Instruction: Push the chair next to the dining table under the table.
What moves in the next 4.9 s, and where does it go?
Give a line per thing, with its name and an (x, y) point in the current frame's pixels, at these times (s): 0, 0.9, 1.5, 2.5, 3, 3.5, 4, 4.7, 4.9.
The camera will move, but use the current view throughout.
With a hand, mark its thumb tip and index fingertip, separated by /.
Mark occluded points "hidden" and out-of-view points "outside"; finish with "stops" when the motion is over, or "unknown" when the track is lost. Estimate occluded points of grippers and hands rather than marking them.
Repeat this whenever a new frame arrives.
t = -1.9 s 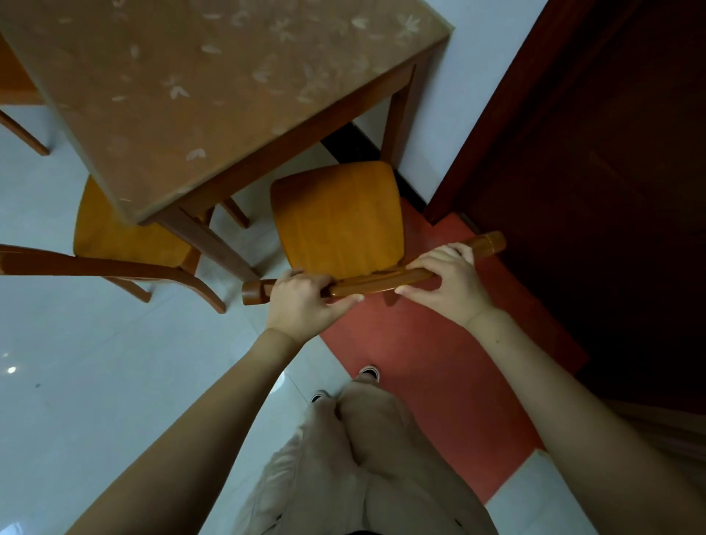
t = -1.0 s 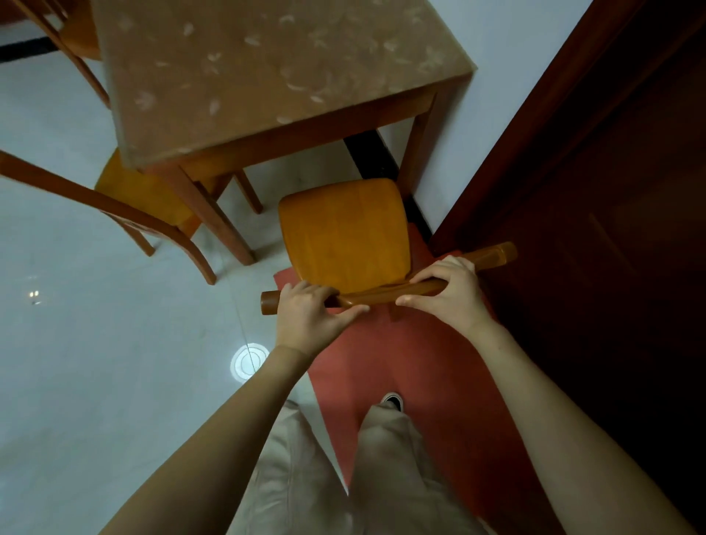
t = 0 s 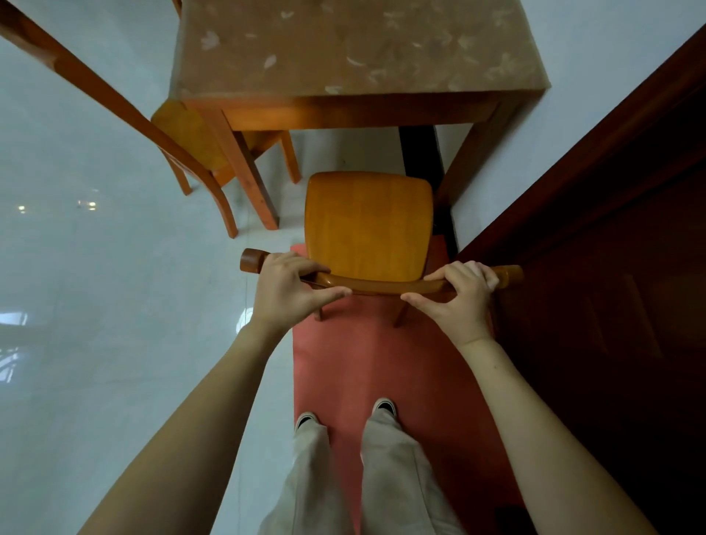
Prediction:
wooden dining chair: (370, 254) (372, 213) (374, 189) (372, 152) (393, 144) (406, 143) (407, 148) (423, 158) (423, 154)
left hand: (349, 287)/(329, 271) (371, 223)/(349, 219) (378, 178)/(362, 171) (350, 98)/(340, 101) (392, 84)/(379, 88) (421, 89)/(402, 91) (431, 91)/(410, 94) (452, 115)/(430, 114) (443, 110)/(419, 113)
right hand: (402, 290)/(428, 286) (418, 222)/(439, 220) (423, 181)/(440, 182) (394, 118)/(415, 127) (432, 99)/(449, 105) (460, 106)/(460, 101) (468, 107)/(467, 102) (491, 122)/(490, 116) (487, 108)/(487, 111)

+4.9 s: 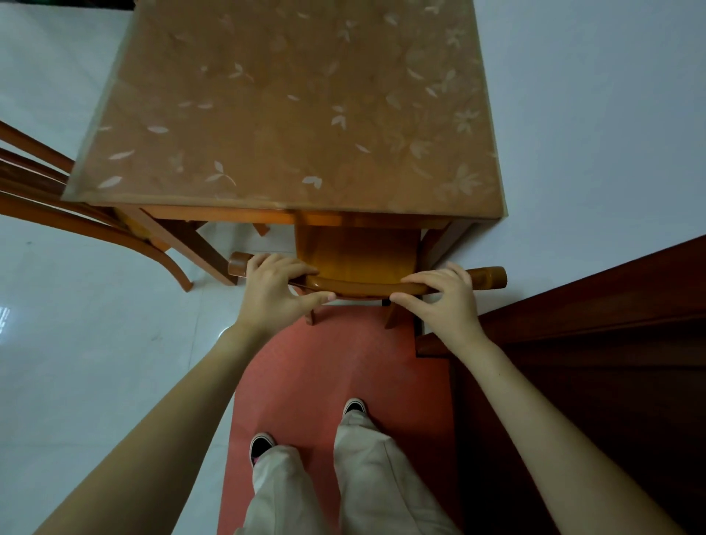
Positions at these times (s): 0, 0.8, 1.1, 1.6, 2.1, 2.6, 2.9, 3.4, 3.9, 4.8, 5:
wooden dining chair: (360, 271) (363, 249) (371, 246) (375, 238) (378, 238) (375, 239) (197, 166) stops
left hand: (337, 291)/(320, 274) (340, 250)/(324, 240) (349, 232)/(332, 224) (358, 216)/(339, 211) (358, 217)/(342, 211) (356, 211)/(342, 204) (318, 218)/(304, 187) (192, 429)/(193, 386) outside outside outside
right hand: (391, 293)/(401, 282) (396, 255)/(405, 248) (405, 235)/(412, 229) (411, 220)/(418, 215) (411, 218)/(417, 214) (410, 218)/(414, 208) (399, 221)/(406, 196) (271, 380)/(283, 335) outside/(34, 391) outside outside

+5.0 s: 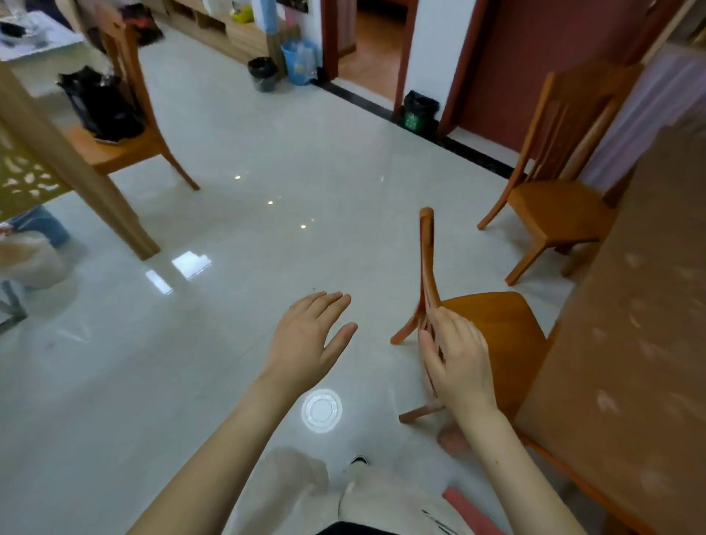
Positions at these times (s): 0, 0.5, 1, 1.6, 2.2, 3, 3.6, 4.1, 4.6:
wooden dining chair: (469, 325) (469, 325) (459, 327) (453, 315) (442, 272) (449, 251) (463, 238) (464, 238) (488, 250)
left hand: (351, 321)/(346, 302) (408, 248)/(420, 230) (419, 269)/(433, 261) (420, 255)/(422, 247) (409, 195)/(416, 195) (425, 181)/(433, 178) (446, 162)/(455, 172) (451, 169)/(464, 176) (480, 185)/(491, 191)
right hand: (425, 330)/(429, 315) (425, 274)/(450, 274) (427, 292)/(434, 308) (421, 274)/(425, 293) (404, 206)/(406, 225) (419, 195)/(423, 205) (436, 182)/(439, 195) (438, 182)/(439, 196) (465, 200)/(467, 216)

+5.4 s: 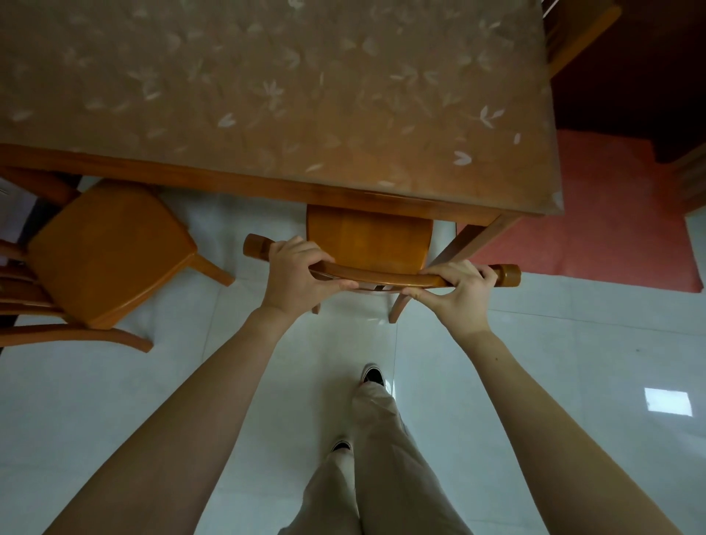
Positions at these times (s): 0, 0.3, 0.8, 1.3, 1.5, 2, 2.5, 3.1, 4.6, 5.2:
wooden dining chair: (370, 259) (372, 245) (375, 240) (376, 237) (379, 238) (331, 238) stops
left hand: (358, 278)/(334, 264) (364, 241)/(341, 231) (367, 228)/(344, 213) (368, 221)/(342, 214) (364, 215)/(346, 201) (320, 349)/(313, 307) (92, 506)/(106, 434) outside outside outside
right hand: (405, 284)/(418, 274) (410, 248)/(423, 241) (414, 227)/(426, 221) (412, 229)/(425, 220) (415, 232)/(429, 205) (403, 340)/(417, 295) (220, 437)/(241, 372) outside outside outside

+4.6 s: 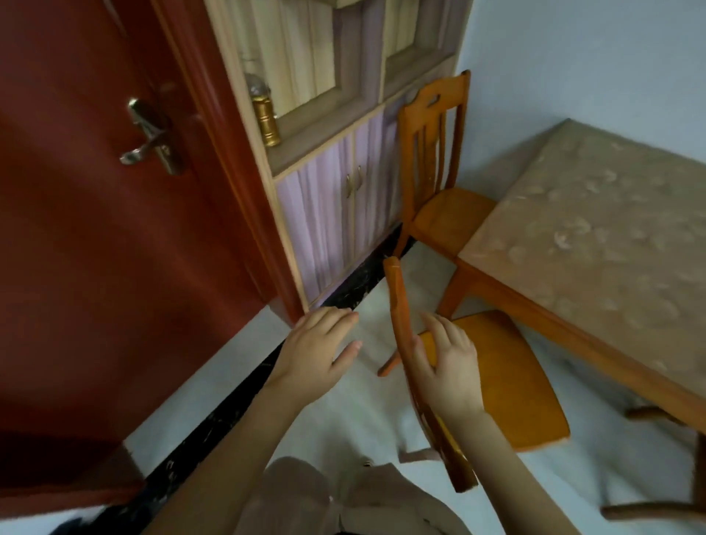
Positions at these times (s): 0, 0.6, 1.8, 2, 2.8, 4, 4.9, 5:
wooden dining chair: (469, 386) (453, 394) (463, 394) (471, 397) (489, 422) (501, 417) (526, 404) (526, 403)
left hand: (356, 339)/(356, 316) (387, 337)/(412, 317) (425, 370)/(429, 357) (442, 388)/(443, 372) (495, 480)/(487, 450) (509, 466)/(499, 439) (549, 434)/(537, 412) (555, 431)/(541, 409)
right hand: (416, 337)/(423, 320) (407, 361)/(423, 370) (441, 397)/(456, 413) (460, 415)/(475, 430) (532, 513)/(545, 517) (568, 517)/(582, 524) (614, 478)/(618, 484) (620, 475)/(624, 480)

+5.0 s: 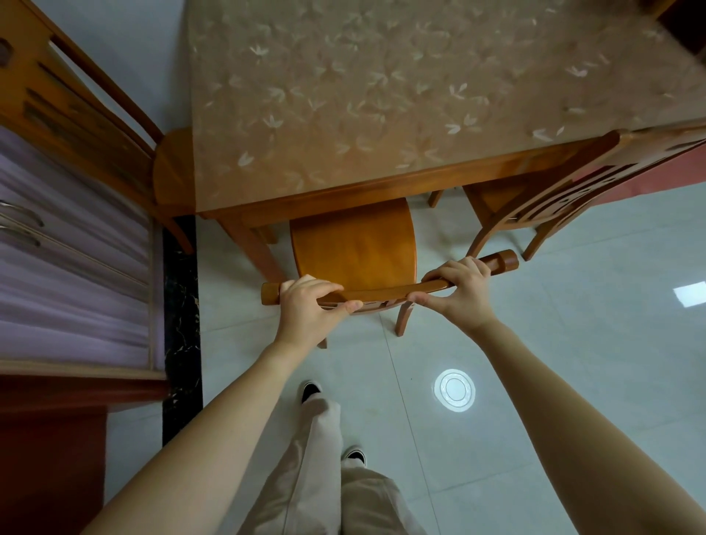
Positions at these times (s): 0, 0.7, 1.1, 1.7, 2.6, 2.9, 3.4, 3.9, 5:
wooden dining chair: (362, 270) (369, 247) (370, 238) (375, 232) (377, 225) (374, 220) stops
left hand: (358, 298)/(343, 288) (367, 233)/(350, 231) (372, 204)/(355, 204) (379, 185)/(361, 186) (376, 173)/(362, 154) (403, 187)/(385, 170) (401, 363)/(376, 345) (231, 464)/(209, 435) outside
right hand: (412, 286)/(422, 281) (413, 224)/(424, 225) (415, 194)/(426, 200) (420, 174)/(429, 183) (420, 164)/(422, 156) (451, 164)/(444, 147) (447, 318)/(427, 296) (284, 377)/(275, 344) (28, 167)/(51, 160)

